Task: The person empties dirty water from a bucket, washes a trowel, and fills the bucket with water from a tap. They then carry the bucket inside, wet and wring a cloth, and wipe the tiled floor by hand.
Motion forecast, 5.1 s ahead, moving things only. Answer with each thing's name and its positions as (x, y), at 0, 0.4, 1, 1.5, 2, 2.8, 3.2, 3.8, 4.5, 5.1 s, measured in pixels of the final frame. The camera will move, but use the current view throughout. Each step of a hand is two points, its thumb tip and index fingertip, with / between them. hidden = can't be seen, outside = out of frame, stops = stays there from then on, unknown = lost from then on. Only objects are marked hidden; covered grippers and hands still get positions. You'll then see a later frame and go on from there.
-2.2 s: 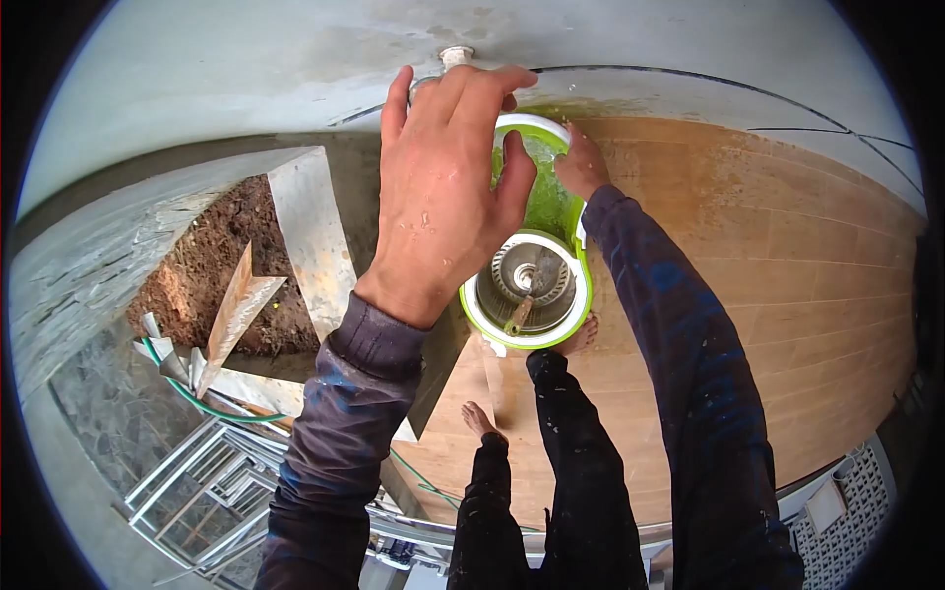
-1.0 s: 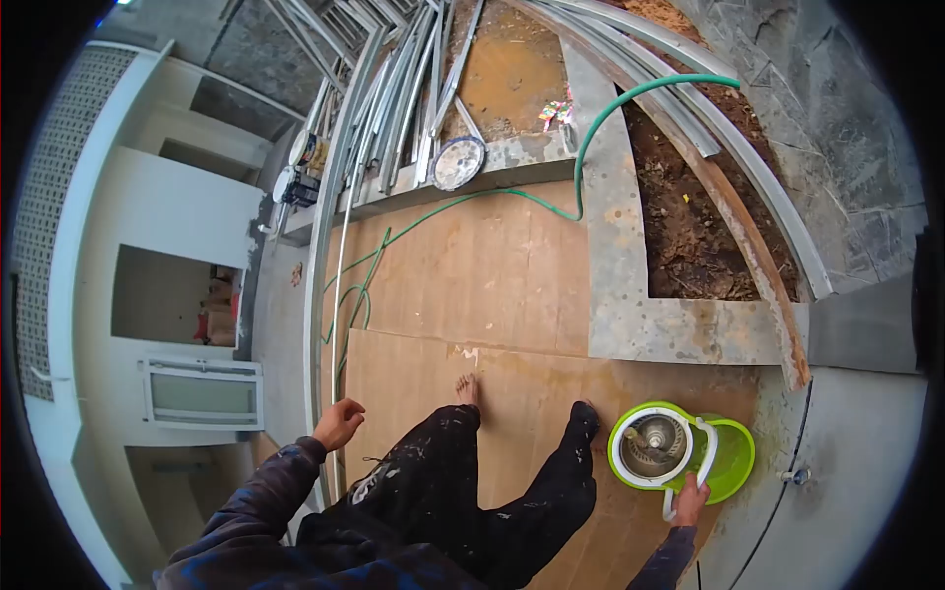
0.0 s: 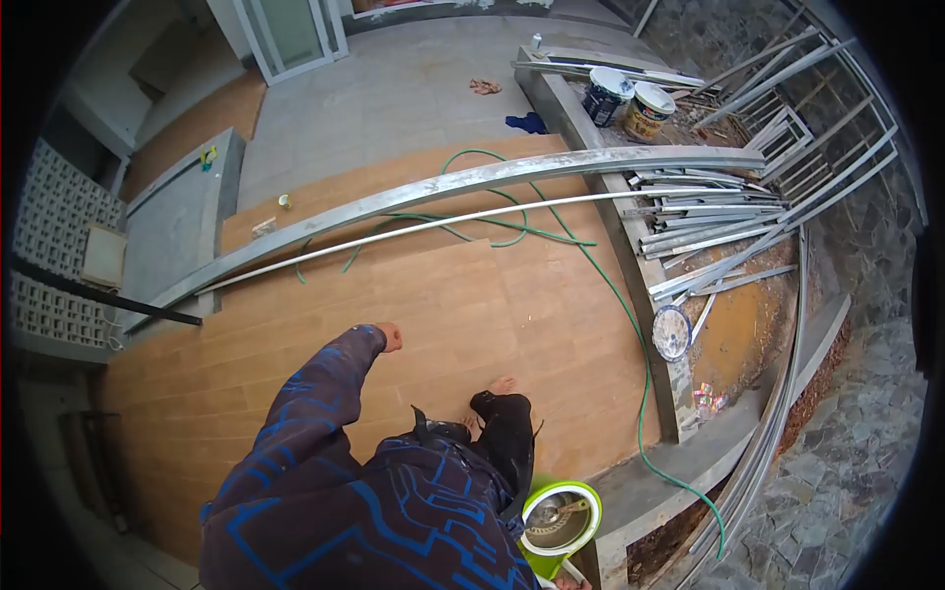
green spin-mop bucket with white handle: (543, 503) (550, 377) (517, 165) (474, 103) (463, 57) (456, 47) (458, 62) stops
blue long-sleeved shirt rag: (526, 122) (526, 122) (526, 122) (526, 122) (526, 122) (526, 122) (526, 122) (526, 122) (528, 122) (496, 79)
peach football jersey rag: (484, 87) (484, 87) (484, 87) (484, 87) (484, 87) (484, 87) (484, 87) (484, 87) (487, 88) (461, 43)

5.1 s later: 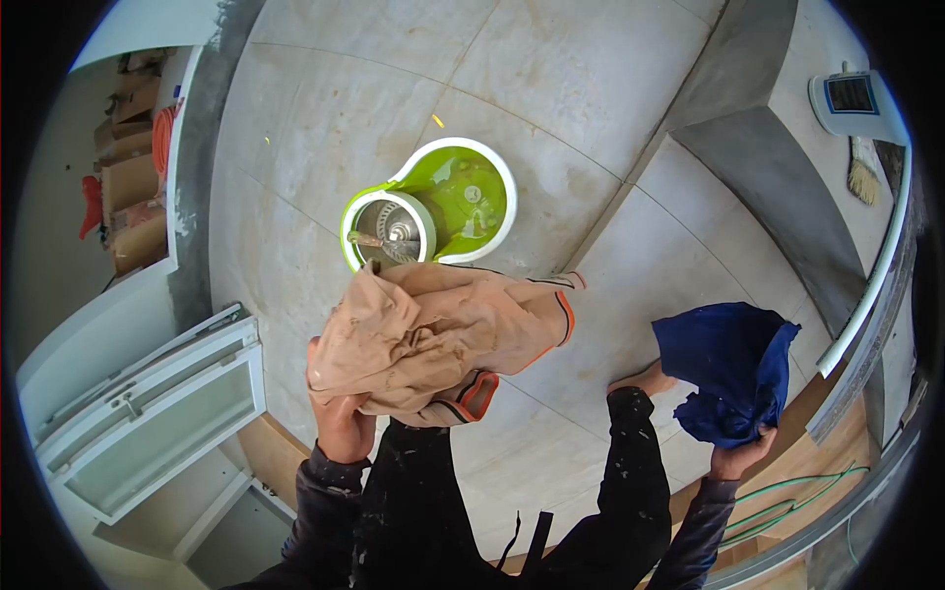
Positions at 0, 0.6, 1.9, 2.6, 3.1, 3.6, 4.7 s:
blue long-sleeved shirt rag: (727, 369) (415, 317) (468, 193) (474, 200) (466, 212) (476, 188) (414, 206)
peach football jersey rag: (436, 339) (355, 257) (353, 225) stops
left hand: (373, 384)/(348, 340) (347, 262)/(340, 249) (448, 200)/(451, 212) (454, 210)/(460, 212) (441, 202)/(461, 203) (453, 215)/(463, 214) (403, 228)/(398, 223)
right hand: (766, 424)/(764, 396) (390, 453)/(412, 374) (448, 213)/(472, 173) (434, 220)/(466, 193) (457, 215)/(468, 218) (458, 217)/(473, 187) (412, 205)/(418, 218)

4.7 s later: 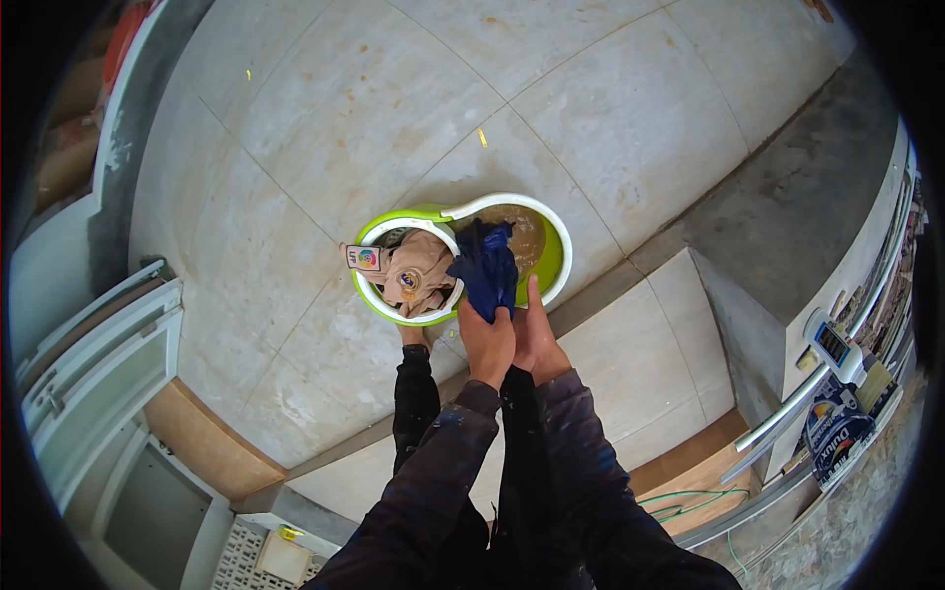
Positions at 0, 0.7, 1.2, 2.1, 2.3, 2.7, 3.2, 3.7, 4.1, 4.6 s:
blue long-sleeved shirt rag: (486, 265) (521, 309) (496, 252) (511, 391) (521, 390) (495, 306) (477, 412) (655, 504) (506, 404) (493, 405)
left hand: (498, 309)/(484, 295) (501, 240)/(521, 243) (490, 240)/(454, 229) (489, 324)/(520, 297) (482, 334)/(510, 315) (514, 278)/(499, 262) (392, 265)/(451, 261) (611, 435)/(701, 293) (559, 362)/(553, 337) (515, 393)/(521, 325)
right hand: (509, 284)/(499, 289) (515, 309)/(504, 319) (516, 288)/(536, 275) (567, 396)/(478, 417) (572, 405)/(495, 413) (474, 333)/(493, 319) (529, 481)/(471, 442) (692, 501)/(577, 537) (453, 440)/(465, 391) (474, 442)/(502, 410)

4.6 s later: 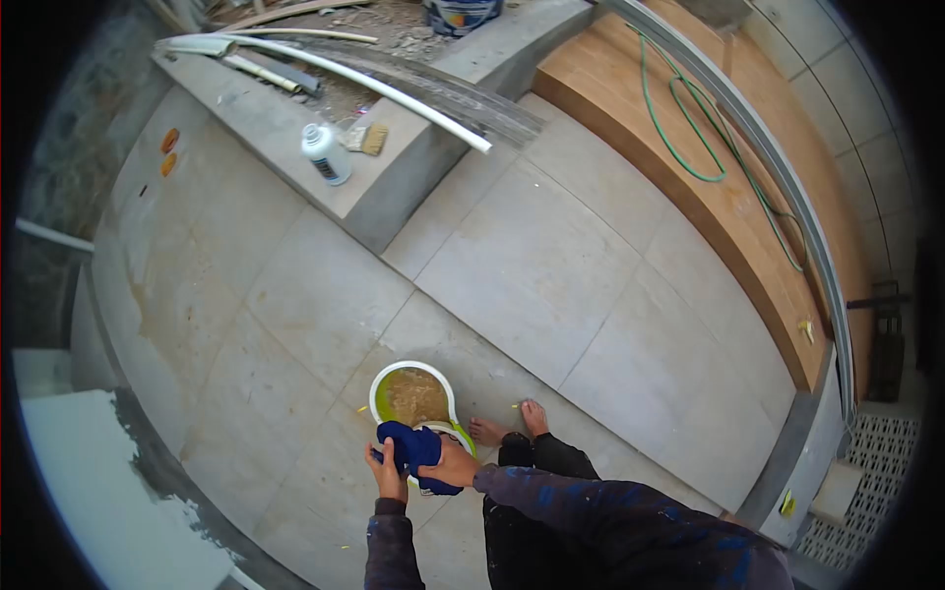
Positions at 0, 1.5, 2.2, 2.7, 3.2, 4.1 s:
blue long-sleeved shirt rag: (416, 451) (791, 540) (799, 489) (736, 458) (757, 430) (742, 479)
left hand: (399, 445)/(377, 438) (792, 525)/(799, 516) (790, 484)/(791, 477) (723, 477)/(730, 466) (752, 440)/(758, 428) (726, 486)/(737, 473)
right hand: (420, 470)/(432, 440) (782, 568)/(783, 563) (802, 500)/(803, 499) (730, 473)/(736, 462) (761, 426)/(769, 418) (737, 478)/(746, 473)

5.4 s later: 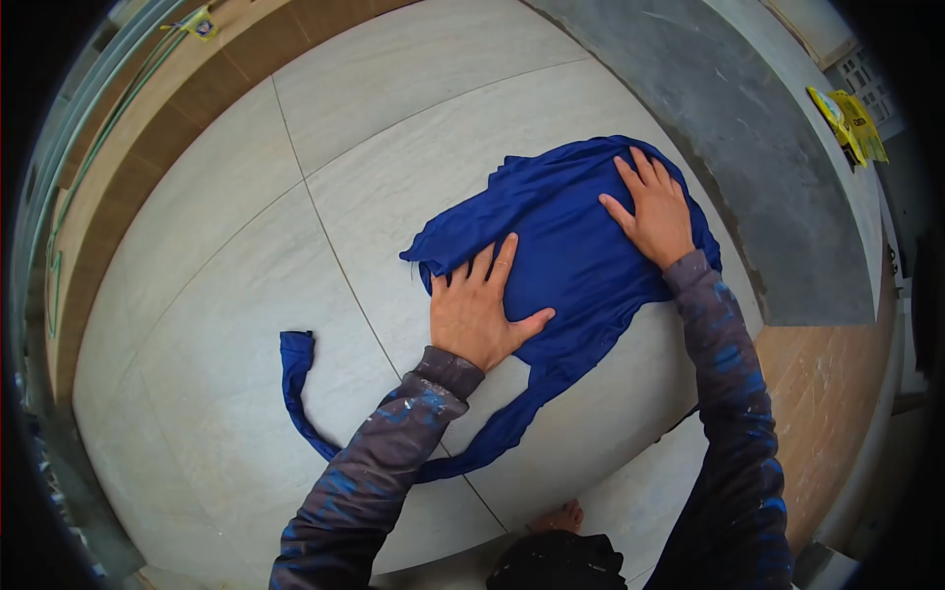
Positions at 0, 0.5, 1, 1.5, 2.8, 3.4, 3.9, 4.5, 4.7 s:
blue long-sleeved shirt rag: (561, 251) (410, 134) (332, 148) (553, 152) (333, 77) (323, 26) outside (240, 62) (171, 121)
left hand: (549, 317)/(513, 239) (417, 176)/(358, 147) (322, 245)/(265, 217) (490, 254)/(490, 205) (232, 215)/(218, 185) (248, 103)/(244, 86) (250, 124)/(247, 108) (192, 160)/(186, 150) (175, 194)/(168, 184)
right hand: (609, 210)/(624, 168) (407, 92)/(424, 63) (314, 107)/(317, 87) (540, 169)/(598, 127) (318, 119)/(315, 82) (323, 36)/(327, 21) outside (233, 60)/(245, 45) (159, 123)/(169, 106)

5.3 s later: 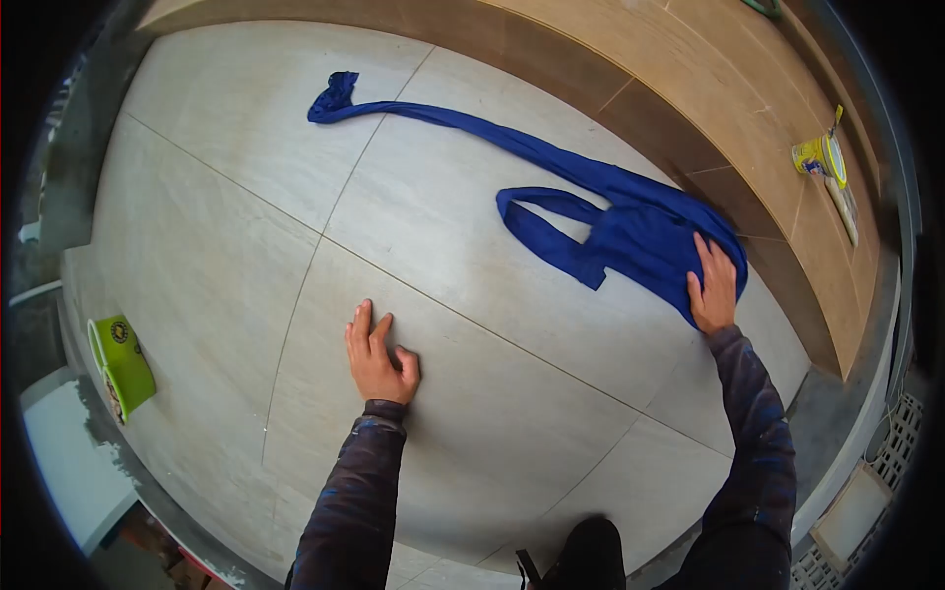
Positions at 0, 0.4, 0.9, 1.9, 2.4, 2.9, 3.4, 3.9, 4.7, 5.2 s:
blue long-sleeved shirt rag: (657, 243) (585, 310) (369, 197) (393, 99) (244, 335) (272, 452) (327, 496) outside hidden outside
small bent wire scrap: hidden hidden hidden hidden (298, 449) (227, 573) hidden hidden hidden hidden
left hand: (394, 351)/(385, 318) (382, 347)/(369, 315) (358, 348)/(322, 316) (367, 348)/(334, 316) (307, 447)/(283, 433) (233, 574)/(222, 564) (301, 462)/(276, 439) (428, 589)/(423, 585) outside outside
right hand: (682, 272)/(700, 236) (507, 364)/(534, 330) (288, 246)/(280, 208) (380, 117)/(382, 77) (257, 383)/(240, 352) (293, 502)/(276, 493) (359, 533)/(339, 521) outside unknown

